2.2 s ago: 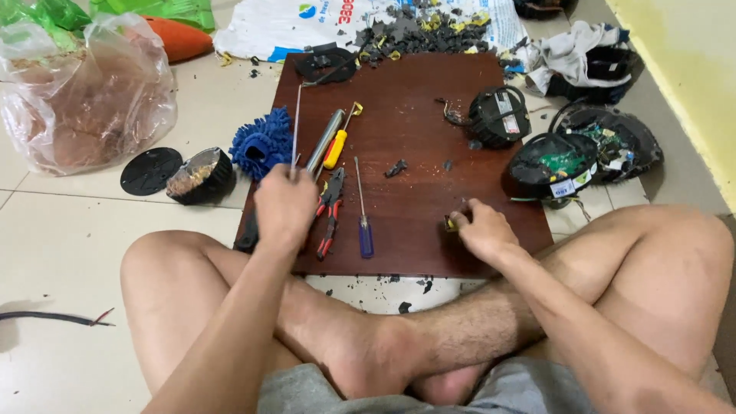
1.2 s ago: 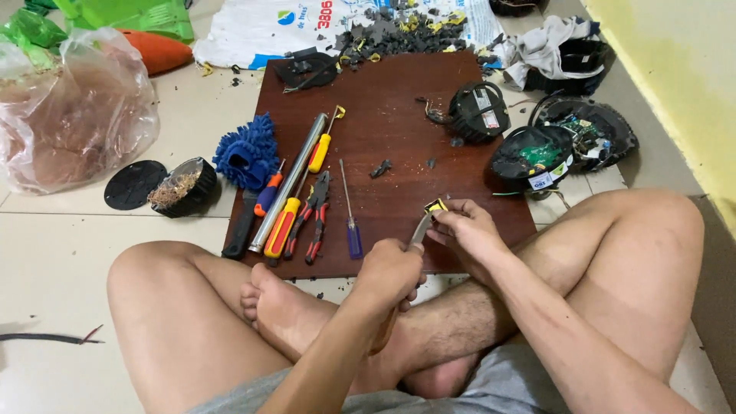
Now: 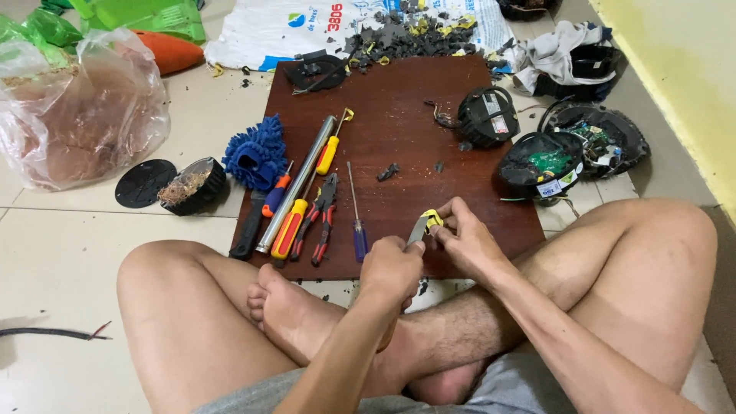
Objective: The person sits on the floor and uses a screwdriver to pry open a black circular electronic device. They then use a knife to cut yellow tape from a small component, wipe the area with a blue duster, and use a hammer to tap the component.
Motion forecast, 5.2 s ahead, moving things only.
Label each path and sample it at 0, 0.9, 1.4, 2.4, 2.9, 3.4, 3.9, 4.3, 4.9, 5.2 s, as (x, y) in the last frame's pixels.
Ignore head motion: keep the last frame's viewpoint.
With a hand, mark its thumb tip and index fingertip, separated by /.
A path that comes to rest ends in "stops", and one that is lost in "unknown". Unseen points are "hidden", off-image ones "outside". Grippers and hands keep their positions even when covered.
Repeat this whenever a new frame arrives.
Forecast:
wooden-handled knife: (401, 267) (415, 277) (416, 280) (412, 278) (355, 268) (387, 251) stops
small black and yellow transformer: (432, 220) (435, 213) (442, 213) (437, 217) (426, 230) (423, 225) (418, 229) (422, 234) (419, 233) (420, 225)
left hand: (416, 246)/(414, 262) (422, 225)/(430, 235) (422, 238)/(430, 253) (413, 245)/(428, 261) (362, 230)/(370, 251) (419, 226)/(404, 230) (400, 224)/(396, 231) (401, 224)/(402, 229) (393, 217)/(391, 223) (384, 218)/(383, 225)
right hand: (431, 233)/(435, 219) (442, 201)/(434, 212) (453, 199)/(450, 209) (430, 214)/(432, 222) (425, 221)/(424, 231) (425, 211)/(417, 220) (426, 213)/(413, 213) (419, 216)/(415, 223) (425, 222)/(423, 227) (426, 214)/(421, 216)

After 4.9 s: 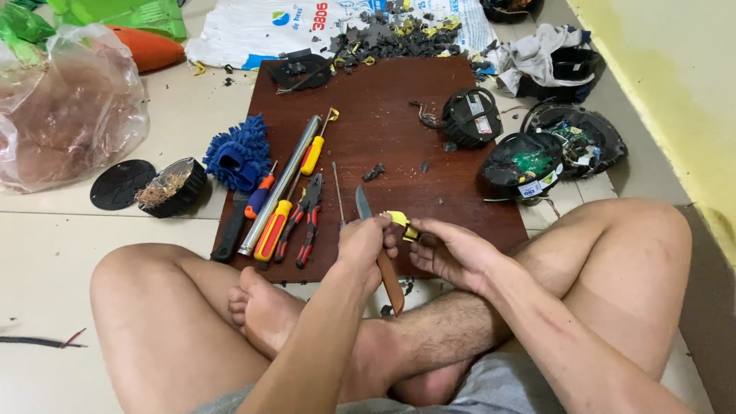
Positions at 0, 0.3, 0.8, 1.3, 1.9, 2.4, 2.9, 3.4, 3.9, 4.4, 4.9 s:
wooden-handled knife: (378, 250) (375, 246) (367, 248) (387, 249) (354, 265) (355, 254) (361, 186) (311, 242) (295, 249) stops
small black and yellow transformer: (411, 232) (411, 223) (427, 212) (417, 221) (437, 211) (427, 227) (427, 230) (335, 215) (309, 215) (313, 212) (313, 209)
long yellow tape strip: (397, 217) (393, 217) (395, 219) (407, 194) (349, 214) (379, 222) (367, 130) (362, 99) stops
blue microfiber duster: (238, 155) (238, 155) (238, 155) (238, 155) (238, 155) (238, 155) (238, 155) (238, 155) (238, 155) (256, 150) (251, 154)
left hand: (385, 216)/(382, 222) (375, 217)/(374, 224) (366, 218)/(371, 226) (412, 219)/(405, 233) (365, 236)/(364, 244) (378, 244)/(379, 253) (378, 167)/(363, 165) (333, 207)/(327, 217) (296, 209)/(301, 218) (301, 207)/(307, 212) (298, 205)/(301, 213)
right hand: (417, 221)/(415, 226) (417, 213)/(413, 215) (441, 211)/(437, 217) (426, 221)/(424, 219) (447, 199)/(438, 209) (433, 212)/(437, 225) (433, 217)/(432, 229) (341, 195)/(343, 211) (256, 130)/(257, 142) (260, 131)/(261, 156) (263, 157)/(267, 165)

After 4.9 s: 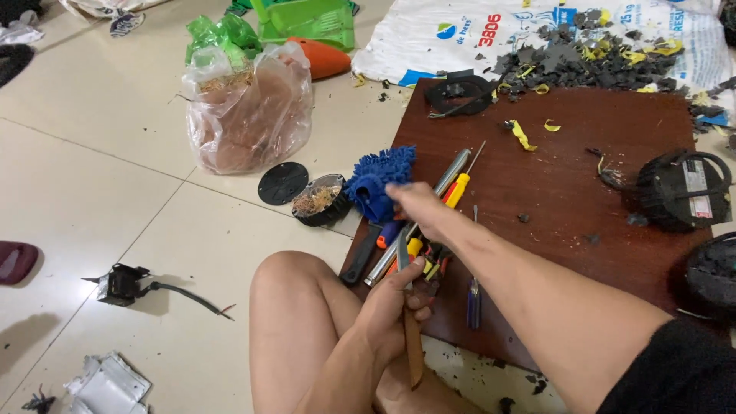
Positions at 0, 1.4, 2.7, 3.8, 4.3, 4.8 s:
wooden-handled knife: (408, 304) (404, 300) (462, 349) (499, 373) (479, 353) (472, 358)
small black and yellow transformer: (434, 268) (424, 265) (510, 309) (558, 332) (535, 311) (524, 318)
blue microfiber duster: (378, 183) (557, 168) (550, 284) outside (500, 380) hidden
left hand: (418, 261)/(419, 269) (421, 254)/(410, 271) (504, 303)/(494, 300) (555, 321)/(538, 313) (531, 301)/(516, 294) (518, 310)/(503, 301)
right hand: (390, 188)/(391, 192) (576, 171)/(583, 159) (561, 328)/(577, 292) (591, 409)/outside (483, 377)/(482, 372) (499, 379)/(510, 371)

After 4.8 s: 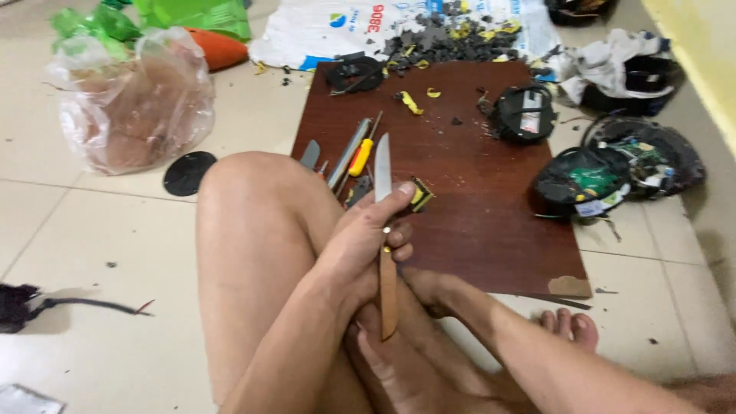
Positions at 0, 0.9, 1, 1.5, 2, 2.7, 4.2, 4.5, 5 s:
wooden-handled knife: (386, 233) (399, 242) (409, 248) (381, 241) (414, 249) (343, 257) (343, 266) (343, 270) (353, 273)
small black and yellow transformer: (419, 194) (429, 206) (438, 212) (409, 208) (442, 212) (365, 227) (370, 241) (371, 243) (380, 245)
blue microfiber duster: hidden hidden hidden (465, 316) (475, 296) (493, 258) (455, 194) stops
left hand: (411, 184)/(405, 190) (422, 197)/(419, 201) (432, 198)/(428, 201) (403, 194)/(397, 202) (438, 208)/(433, 215) (363, 220)/(359, 224) (361, 233)/(362, 239) (364, 235)/(364, 241) (373, 237)/(370, 242)
right hand: (430, 302)/(440, 299) (423, 312)/(420, 309) (406, 307)/(405, 297) (456, 329)/(468, 332) unknown

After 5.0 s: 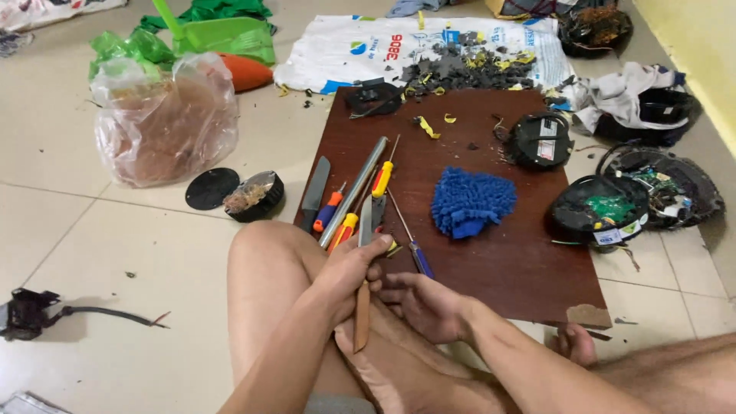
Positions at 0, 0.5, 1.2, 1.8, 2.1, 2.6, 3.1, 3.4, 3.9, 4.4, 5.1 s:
wooden-handled knife: (365, 273) (360, 264) (366, 256) (364, 254) (377, 255) (437, 300) (441, 312) (436, 301) (456, 277) (468, 282) (469, 283)
small black and yellow transformer: (391, 246) (386, 238) (393, 231) (390, 227) (409, 229) (488, 257) (488, 260) (507, 259) (512, 259) (507, 262) (509, 272)
blue microfiber duster: (473, 201) (473, 201) (473, 201) (431, 130) (362, 143) stops
left hand: (385, 239)/(381, 244) (383, 232)/(379, 237) (391, 226)/(384, 228) (387, 221)/(384, 224) (406, 233)/(400, 233) (449, 257)/(455, 271) (459, 273)/(467, 284) (450, 255)/(459, 260) (487, 269)/(488, 264) (497, 277)/(491, 255) (501, 279)/(501, 264)
right hand: (392, 278)/(371, 297) (383, 287)/(404, 293) (464, 249)/(477, 263) (436, 129)/(433, 117) (417, 209)/(412, 210) (494, 263)/(494, 250) (499, 257)/(492, 251) (518, 247)/(509, 252) (528, 254)/(520, 263) (523, 257)/(518, 268) (512, 275)/(505, 276)

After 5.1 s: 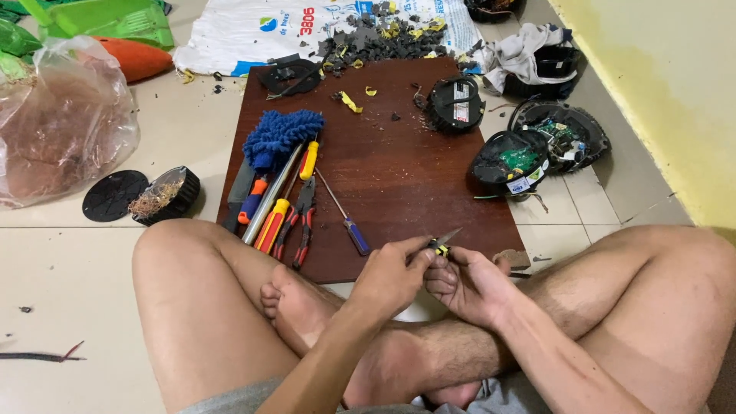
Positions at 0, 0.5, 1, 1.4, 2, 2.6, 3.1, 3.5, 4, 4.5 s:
wooden-handled knife: (403, 265) (404, 255) (358, 237) (393, 305) (405, 301) (423, 293) (435, 304) (438, 296) (437, 300) (408, 268)
small black and yellow transformer: (440, 248) (439, 246) (440, 242) (448, 243) (443, 249) (448, 245) (451, 240) (452, 238) (451, 238) (445, 236)
left hand: (429, 256)/(431, 242) (420, 242)/(423, 236) (358, 195)/(367, 200) (420, 270)/(412, 271) (426, 274)/(429, 288) (437, 266)/(444, 284) (440, 257)/(453, 264) (445, 257)/(450, 257) (444, 253)/(455, 260) (412, 228)/(415, 236)
right hand: (443, 251)/(438, 253) (443, 251)/(449, 253) (450, 234)/(448, 243) (454, 236)/(453, 244) (449, 248)/(451, 257) (458, 248)/(452, 256) (461, 244)/(444, 253) (456, 239)/(454, 252) (462, 240)/(454, 255) (454, 234)/(452, 245)

